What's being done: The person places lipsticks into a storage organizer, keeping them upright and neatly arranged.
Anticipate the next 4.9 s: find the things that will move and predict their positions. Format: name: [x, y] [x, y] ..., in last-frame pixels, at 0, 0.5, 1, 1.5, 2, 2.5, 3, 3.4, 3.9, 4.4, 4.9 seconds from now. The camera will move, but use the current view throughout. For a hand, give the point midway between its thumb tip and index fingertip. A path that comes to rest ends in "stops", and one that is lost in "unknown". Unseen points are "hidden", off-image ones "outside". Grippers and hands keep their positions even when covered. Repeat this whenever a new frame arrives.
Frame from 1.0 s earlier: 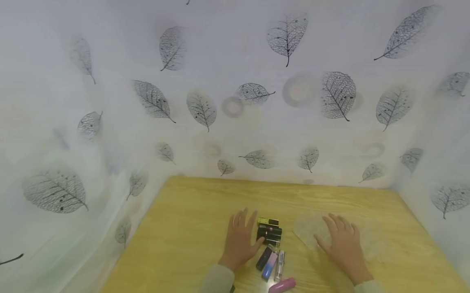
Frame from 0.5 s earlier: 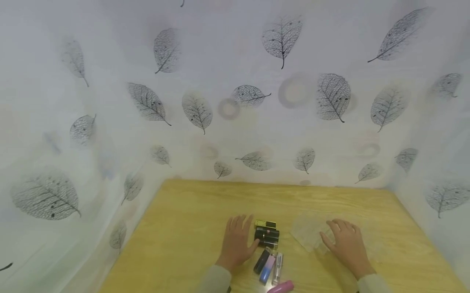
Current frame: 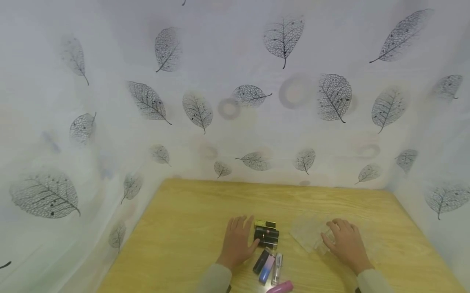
left hand: [256, 228] [258, 228] [258, 228] [262, 232] [263, 243] [263, 243] [264, 242] [265, 240] [264, 243] [264, 245] [264, 247]
right hand: [325, 230] [326, 229] [328, 222] stops

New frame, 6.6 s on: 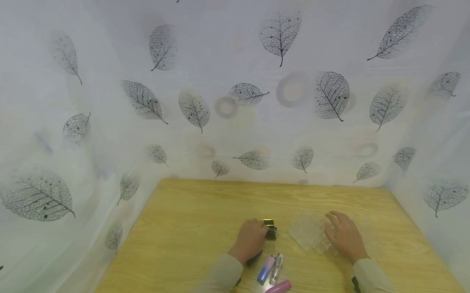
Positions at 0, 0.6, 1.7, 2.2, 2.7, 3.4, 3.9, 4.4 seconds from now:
black lipstick with rose-gold end: [269, 234] [267, 230] [267, 225] [268, 225] [272, 225] [281, 222] [292, 217] [295, 215]
slim black lipstick: [254, 259] hidden hidden hidden [240, 248] [244, 246] stops
left hand: [265, 235] [265, 232] [270, 226] [272, 227] [276, 227] [285, 224] [294, 219] [298, 216]

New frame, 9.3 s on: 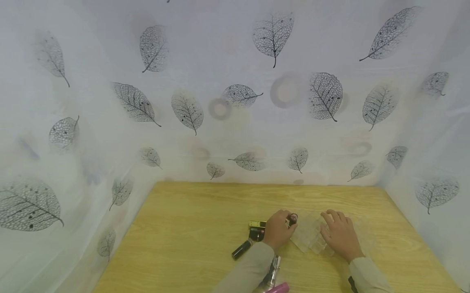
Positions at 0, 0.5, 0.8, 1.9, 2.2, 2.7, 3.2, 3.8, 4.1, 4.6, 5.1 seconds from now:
left hand: [295, 222] [294, 223] [294, 223] [295, 223] [295, 223] [295, 220] [292, 220] [281, 227] [275, 237] [270, 257] [270, 268]

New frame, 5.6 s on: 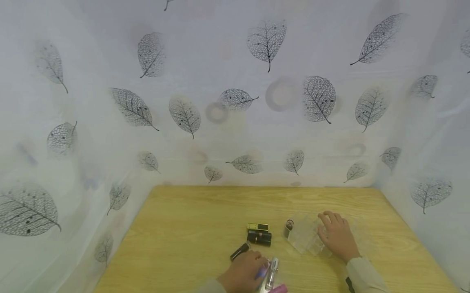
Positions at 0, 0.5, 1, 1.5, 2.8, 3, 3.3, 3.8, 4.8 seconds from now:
pink and blue gradient lipstick: [261, 272] [262, 271] [262, 271] [263, 271] [262, 268] [262, 266] [261, 262] [259, 250] [260, 239]
left hand: [267, 273] [265, 274] [267, 273] [268, 271] [265, 267] [267, 265] [265, 262] [261, 248] [261, 239]

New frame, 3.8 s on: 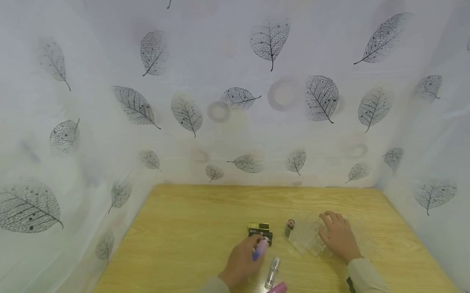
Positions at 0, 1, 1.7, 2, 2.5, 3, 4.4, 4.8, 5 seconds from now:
pink and blue gradient lipstick: [260, 249] [261, 239] [266, 234] [274, 230] [284, 229] [289, 228] [297, 226] stops
left hand: [263, 247] [263, 239] [269, 234] [277, 230] [286, 228] [291, 228] [299, 225] stops

